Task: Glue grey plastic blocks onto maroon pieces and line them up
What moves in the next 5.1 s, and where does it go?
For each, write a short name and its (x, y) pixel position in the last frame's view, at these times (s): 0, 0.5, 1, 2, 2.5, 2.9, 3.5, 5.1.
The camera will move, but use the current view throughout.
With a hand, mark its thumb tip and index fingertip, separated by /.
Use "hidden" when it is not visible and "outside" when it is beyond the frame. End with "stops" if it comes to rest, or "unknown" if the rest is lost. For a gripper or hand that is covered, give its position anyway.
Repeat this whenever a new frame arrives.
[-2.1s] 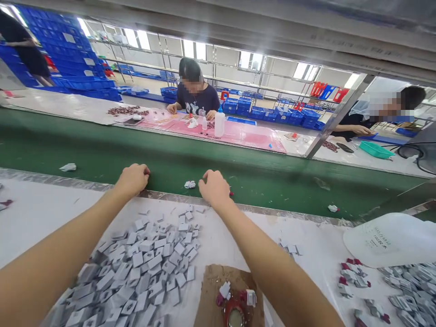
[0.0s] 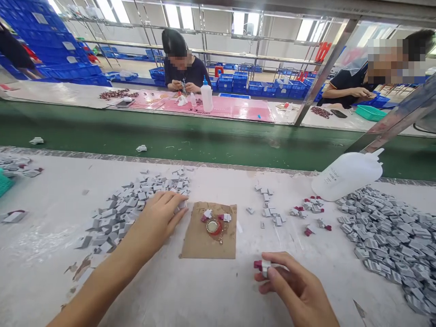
maroon and grey piece: (262, 267) (243, 270) (218, 256) (205, 234) (212, 241) (215, 244) (234, 208) (208, 144)
grey plastic block: (184, 203) (205, 317) (208, 301) (189, 261) (205, 238) (210, 241) (228, 207) (146, 130)
maroon and grey piece: hidden hidden (280, 173) (280, 173) (280, 173) (280, 173) (280, 173) (258, 233)
left hand: (185, 207)/(187, 204) (199, 294)/(214, 283) (204, 315)/(219, 309) (198, 262)/(202, 253) (218, 238)/(221, 231) (219, 242)/(223, 236) (234, 214)/(241, 213) (191, 171)/(189, 167)
right hand: (269, 264)/(259, 258) (258, 275)/(248, 275) (237, 255)/(229, 255) (220, 229)/(220, 227) (225, 236)/(225, 233) (224, 240)/(220, 242) (242, 213)/(235, 212) (261, 241)/(255, 236)

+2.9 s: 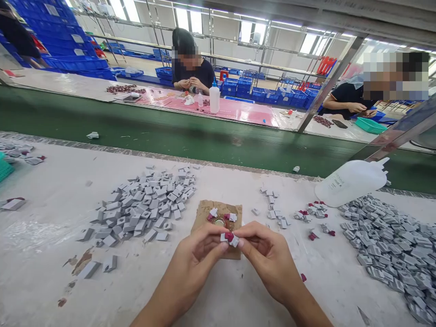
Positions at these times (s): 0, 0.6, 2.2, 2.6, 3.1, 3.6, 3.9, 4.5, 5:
maroon and grey piece: (232, 239) (246, 212) (159, 132) stops
grey plastic block: (224, 237) (243, 204) (171, 124) stops
maroon and grey piece: (296, 169) (296, 169) (267, 232) (264, 220) (229, 208) (223, 211) (229, 194) (238, 195) (242, 171)
grey plastic block: hidden hidden (195, 162) (208, 159) (203, 196) (202, 199) (214, 191) (230, 197) (237, 169)
left hand: (229, 240)/(232, 235) (244, 213)/(250, 212) (196, 170)/(195, 166) (208, 170)/(206, 172) (208, 217)/(205, 214) (209, 216)/(210, 214) (225, 211)/(227, 208) (234, 215)/(237, 214) (240, 182)/(241, 181)
right hand: (235, 238)/(230, 240) (253, 212)/(246, 211) (266, 244)/(259, 238) (263, 231)/(257, 231) (232, 225)/(223, 223) (230, 225)/(220, 224) (235, 210)/(229, 205) (236, 215)/(228, 209) (266, 182)/(262, 175)

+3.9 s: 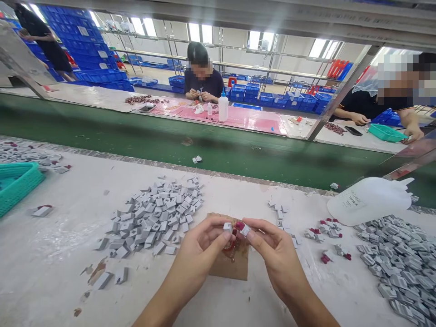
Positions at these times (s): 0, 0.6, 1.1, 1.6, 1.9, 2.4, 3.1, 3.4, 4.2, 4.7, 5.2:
maroon and grey piece: (243, 228) (266, 232) (259, 191) (254, 163) (247, 160) (176, 144) stops
grey plastic block: (228, 226) (243, 232) (248, 189) (249, 164) (242, 163) (220, 161) stops
maroon and grey piece: (334, 186) (334, 186) (334, 186) (296, 175) (271, 234) (272, 261) (261, 246) (245, 239) (252, 226) (255, 231) (260, 196)
grey plastic block: hidden hidden hidden hidden hidden hidden (202, 193) (201, 193) (234, 225) (247, 229) (257, 196)
left hand: (235, 230)/(236, 226) (244, 235)/(247, 232) (249, 196)/(250, 195) (253, 166)/(249, 163) (243, 168)/(239, 162) (196, 204)/(193, 200) (193, 196)/(196, 195) (197, 199)/(201, 196) (235, 229)/(233, 224) (246, 231)/(244, 229) (245, 201)/(248, 199)
right hand: (246, 230)/(239, 223) (246, 236)/(238, 228) (276, 196)/(272, 188) (286, 176)/(288, 175) (267, 244)/(259, 240) (273, 272)/(261, 266) (255, 249)/(248, 245) (238, 242)/(235, 236) (251, 232)/(244, 224) (247, 234)/(241, 226) (275, 194)/(271, 191)

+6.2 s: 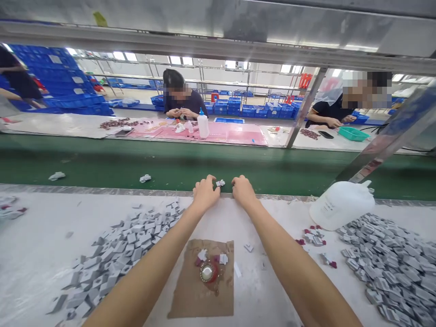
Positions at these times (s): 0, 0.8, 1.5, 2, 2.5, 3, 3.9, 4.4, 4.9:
maroon and grey piece: (222, 183) (120, 182) stops
grey plastic block: (218, 183) (114, 184) stops
maroon and grey piece: (234, 183) (248, 287) (233, 283) (197, 283) (189, 294) (192, 286) (231, 270) (254, 212) (239, 185)
grey plastic block: hidden (178, 221) (171, 298) (168, 307) (173, 294) (190, 280) (226, 264) (246, 210) (235, 185)
maroon and grey piece: hidden hidden hidden hidden hidden (297, 195) (297, 195) (297, 195) (278, 183)
left hand: (220, 189)/(215, 183) (181, 221)/(182, 220) (179, 300)/(184, 291) (179, 309)/(185, 295) (189, 291)/(195, 277) (214, 271)/(217, 262) (236, 262)/(241, 259) (248, 211)/(251, 211) (239, 185)/(234, 181)
right hand: (227, 185)/(229, 180) (265, 290)/(253, 296) (247, 287)/(241, 284) (217, 278)/(217, 273) (221, 281)/(210, 283) (224, 271)/(223, 259) (238, 270)/(235, 261) (263, 210)/(262, 202) (272, 183)/(275, 180)

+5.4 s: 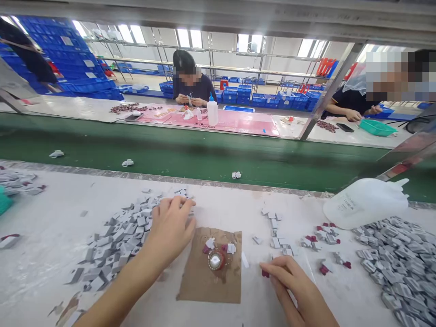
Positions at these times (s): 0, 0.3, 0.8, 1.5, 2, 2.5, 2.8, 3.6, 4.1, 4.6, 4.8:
maroon and grey piece: (266, 272) (265, 283) (261, 286) (203, 284) (205, 283) (208, 300) outside (243, 183) (246, 170) (226, 179) (226, 179)
grey plastic block: hidden (190, 214) (186, 271) (182, 281) (188, 282) (203, 288) (208, 312) (236, 183) (242, 171) (222, 181) (222, 181)
small grey slotted piece: hidden hidden hidden hidden hidden hidden hidden (266, 210) (288, 271) (291, 298) (278, 289)
left hand: (192, 216)/(197, 209) (192, 213)/(195, 213) (197, 266)/(196, 258) (203, 270)/(203, 263) (217, 266)/(220, 259) (229, 268)/(232, 260) (232, 284)/(236, 278) (245, 179)/(241, 177) (245, 172)/(239, 169) (175, 237)/(184, 228) (173, 244)/(177, 235)
right hand: (274, 278)/(257, 272) (267, 280)/(258, 280) (274, 286)/(259, 280) (225, 270)/(216, 267) (234, 262)/(230, 255) (234, 272)/(231, 262) (235, 286)/(232, 282) (265, 214)/(258, 205) (293, 282)/(288, 281) (287, 302)/(277, 290) (275, 294)/(269, 289)

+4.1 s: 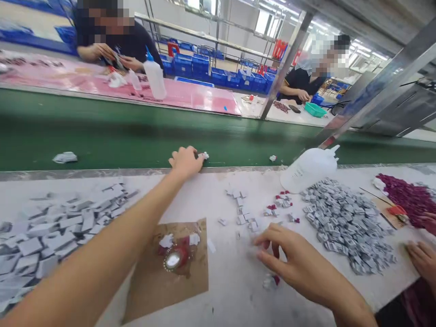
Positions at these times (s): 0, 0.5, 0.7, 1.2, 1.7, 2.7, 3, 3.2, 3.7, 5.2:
maroon and grey piece: (271, 282) (271, 282) (271, 282) (245, 269) (245, 283) (224, 297) (181, 274) (179, 271) (176, 277) (169, 296)
maroon and grey piece: (205, 155) (171, 167) stops
grey plastic block: (200, 157) (165, 170) stops
small grey slotted piece: (253, 249) (257, 273) (244, 271) hidden hidden hidden hidden hidden hidden hidden
grey plastic block: hidden hidden hidden (111, 266) (140, 323) outside outside (145, 318) (150, 291) (160, 290)
left hand: (205, 159)/(198, 155) (100, 261)/(118, 242) (99, 271)/(109, 254) (109, 268)/(118, 260) outside/(138, 318) outside outside outside (154, 298)/(161, 285) (169, 293)/(178, 283)
right hand: (258, 258)/(253, 259) (254, 278)/(244, 271) (242, 278)/(236, 274) (250, 266)/(241, 260) (254, 281)/(243, 267) (233, 296)/(225, 300) (193, 270)/(181, 277) (191, 268)/(178, 277) (180, 278)/(182, 271) (174, 303)/(170, 301)

